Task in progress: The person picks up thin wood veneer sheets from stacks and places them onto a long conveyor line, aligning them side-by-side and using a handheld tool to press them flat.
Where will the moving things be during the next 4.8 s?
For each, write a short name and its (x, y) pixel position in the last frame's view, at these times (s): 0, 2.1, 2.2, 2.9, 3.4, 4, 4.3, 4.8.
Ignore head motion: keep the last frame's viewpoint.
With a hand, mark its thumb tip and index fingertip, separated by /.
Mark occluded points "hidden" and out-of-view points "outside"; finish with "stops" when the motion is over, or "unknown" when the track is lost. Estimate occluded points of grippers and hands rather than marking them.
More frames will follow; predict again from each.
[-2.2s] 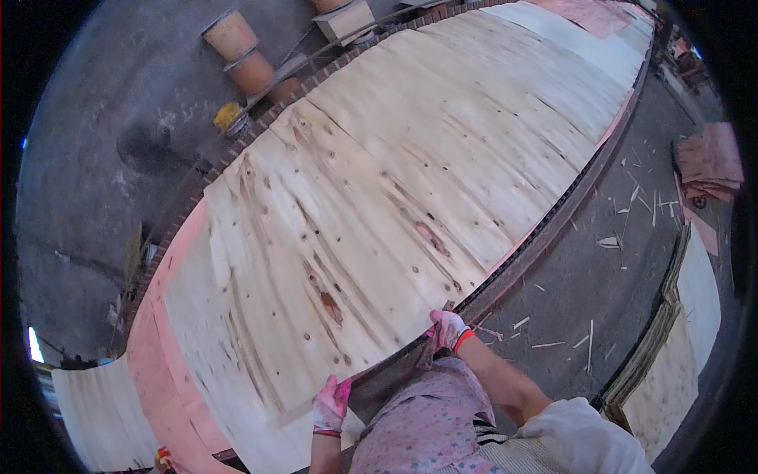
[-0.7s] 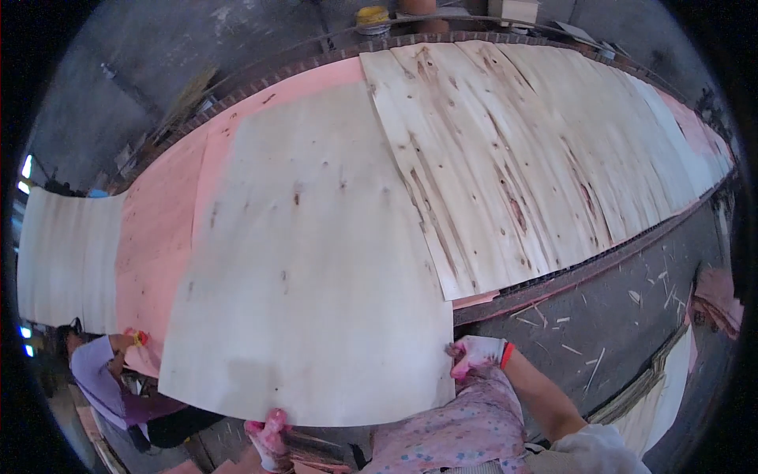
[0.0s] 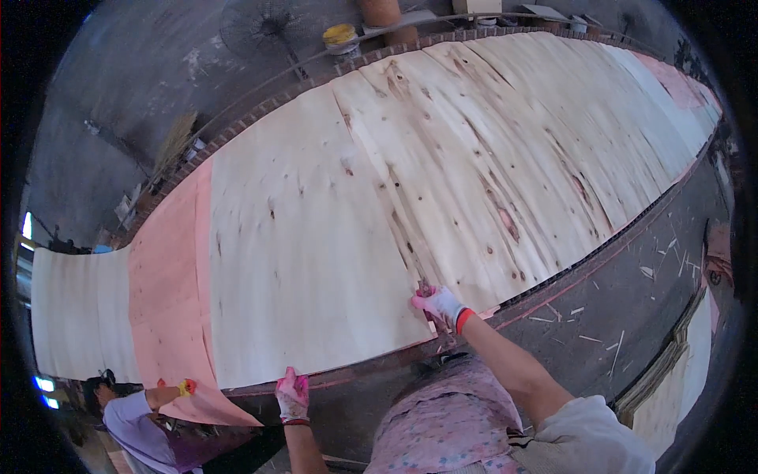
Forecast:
smooth whitish veneer sheet: (302, 249) (339, 237) (339, 237) (339, 237) hidden hidden hidden hidden
flat dark metal hand tool: (434, 312) (545, 418) (557, 417) (598, 370) (644, 329) (669, 311) (690, 236) (691, 169)
left hand: (287, 368)/(289, 371) (428, 306)/(425, 297) (449, 310)/(441, 293) (438, 299)/(427, 294) (588, 191)/(585, 176) (645, 184)/(642, 168) (640, 180)/(633, 173) (672, 144)/(668, 128)
right hand: (409, 298)/(414, 299) (553, 397)/(552, 398) (566, 400)/(564, 401) (605, 355)/(604, 355) (648, 317)/(646, 317) (671, 302)/(670, 302) (690, 226)/(688, 227) (692, 168)/(690, 169)

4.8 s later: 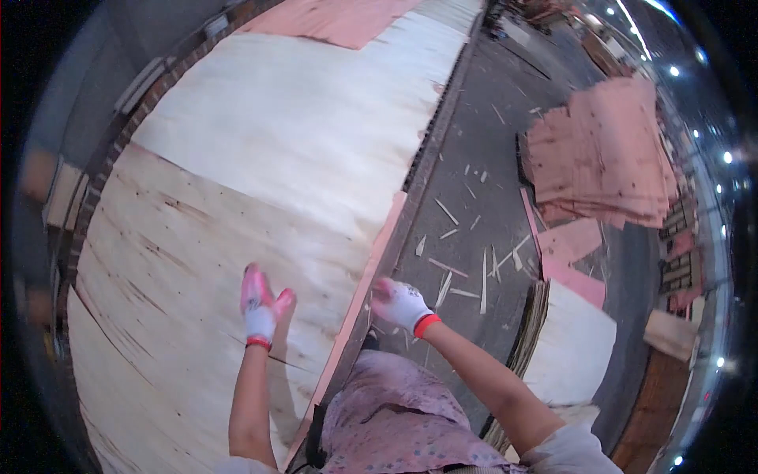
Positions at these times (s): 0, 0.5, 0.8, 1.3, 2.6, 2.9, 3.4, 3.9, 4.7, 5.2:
flat dark metal hand tool: (379, 293) (348, 278) (365, 255) (356, 265) (342, 214) (372, 256) (340, 290) (352, 318) outside outside
thin pale veneer strip: hidden hidden hidden hidden (291, 210) (337, 241) (310, 282) (324, 311) outside outside
left hand: (286, 293)/(255, 266) (316, 263)/(291, 235) (315, 265)/(292, 237) (317, 261)/(295, 234) (319, 258)/(298, 235) (311, 254)/(296, 237) (234, 343)/(206, 345) (236, 384)/(208, 375) outside outside
right hand: (376, 302)/(378, 285) (349, 281)/(351, 276) (359, 259)/(363, 255) (364, 270)/(364, 260) (318, 226)/(322, 223) (364, 264)/(368, 261) (342, 290)/(337, 283) (358, 322)/(353, 315) outside outside

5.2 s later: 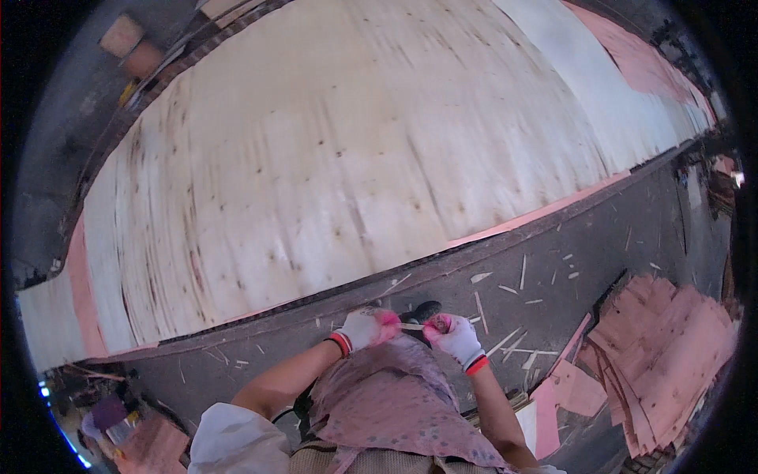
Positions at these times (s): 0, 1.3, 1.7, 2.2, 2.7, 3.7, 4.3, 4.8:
flat dark metal hand tool: (439, 325) (213, 285) (216, 269) (209, 258) (170, 327) (171, 285) (165, 293) (200, 344)
thin pale veneer strip: (411, 326) (194, 277) hidden hidden hidden hidden hidden hidden
left hand: (398, 328)/(394, 325) (219, 321)/(224, 324) (202, 335)/(210, 336) (183, 331)/(191, 329) (170, 331)/(179, 319) (175, 332)/(162, 313) (177, 332)/(164, 311) (187, 325)/(183, 317)
right hand: (426, 331)/(427, 327) (202, 286)/(205, 283) (207, 278)/(208, 276) (205, 259)/(213, 255) (167, 329)/(168, 321) (170, 309)/(172, 302) (164, 298)/(159, 285) (201, 347)/(198, 328)

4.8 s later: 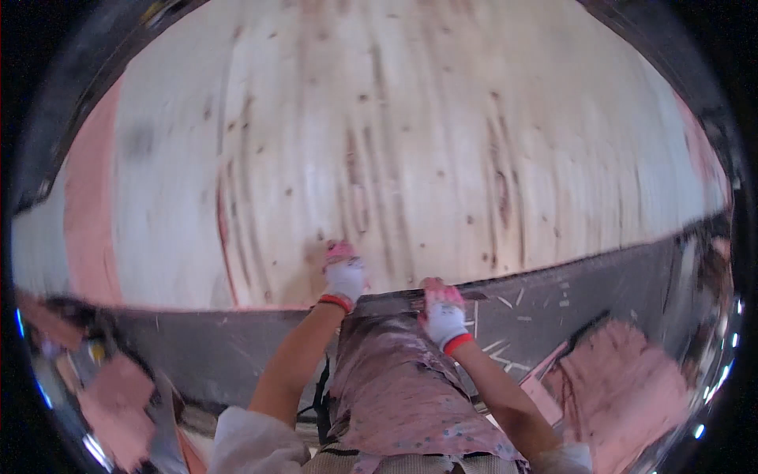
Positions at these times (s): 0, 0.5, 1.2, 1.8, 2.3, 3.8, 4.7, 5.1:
flat dark metal hand tool: (426, 306) (482, 320) hidden hidden hidden (624, 429) (621, 428) (569, 443)
pink veneer sheet with dark knots and a split: hidden (636, 422) (636, 422) (636, 422) (636, 422) (652, 404) (644, 382) (648, 367)
left hand: (364, 277)/(353, 263) (354, 274)/(341, 249) (510, 253)/(499, 251) (571, 257)/(564, 255) (633, 310)/(632, 309) (657, 332)/(652, 333) (667, 343)/(663, 343) (674, 362)/(671, 361)
right hand: (422, 311)/(431, 280) (475, 326)/(482, 311) (461, 366)/(450, 367) (536, 363)/(524, 364) (602, 414)/(598, 416) (631, 418)/(630, 420) (626, 420)/(624, 423) (580, 433)/(569, 438)

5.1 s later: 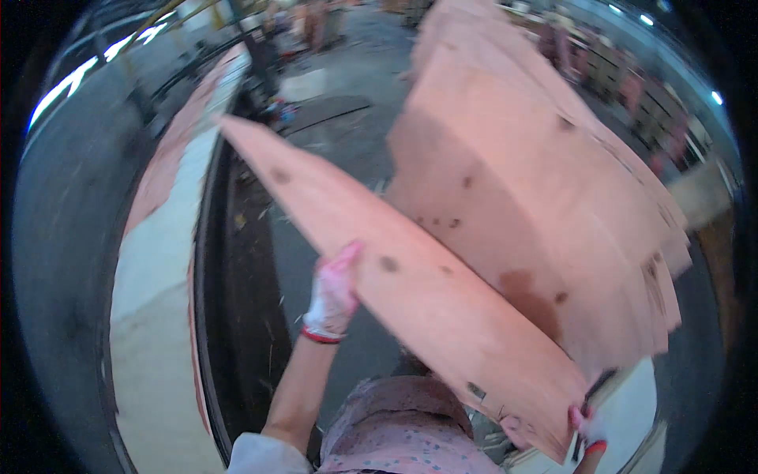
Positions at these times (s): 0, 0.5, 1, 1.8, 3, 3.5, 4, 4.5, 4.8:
flat dark metal hand tool: (582, 433) hidden hidden (193, 199) (153, 195) (171, 221) (179, 222) stops
pink veneer sheet with dark knots and a split: (415, 290) (368, 222) (240, 173) (140, 301) (171, 283) (158, 283) stops
left hand: (348, 257)/(361, 245) (335, 212)/(369, 208) (164, 188)/(189, 167) (139, 317)/(141, 320) (166, 291)/(170, 292) (168, 305)/(174, 307) (164, 301)/(170, 306) (170, 296)/(176, 306) (163, 295)/(168, 299)
right hand: (571, 409)/(580, 407) (556, 416)/(553, 426) (431, 323)/(435, 330) (189, 200)/(189, 200) (151, 200)/(151, 203) (167, 218)/(168, 217) (176, 217)/(179, 216) stops

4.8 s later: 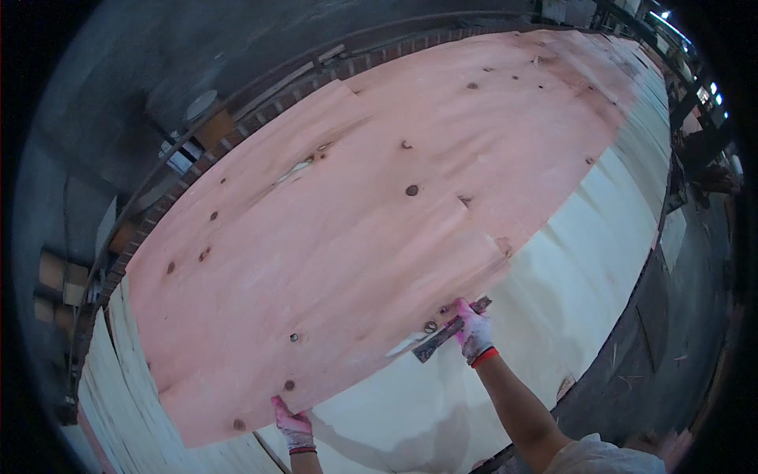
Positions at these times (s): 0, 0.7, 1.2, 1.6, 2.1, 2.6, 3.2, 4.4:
flat dark metal hand tool: (452, 328) (456, 330) (456, 323) (466, 364) outside outside outside outside
pink veneer sheet with dark knots and a split: (308, 261) (276, 269) (246, 306) hidden hidden hidden hidden hidden
left hand: (273, 400)/(277, 386) (269, 402)/(273, 391) (272, 389)/(282, 379) outside outside unknown
right hand: (463, 299)/(464, 300) (448, 297)/(447, 300) (451, 284)/(452, 292) (462, 359)/(460, 341) outside outside outside outside

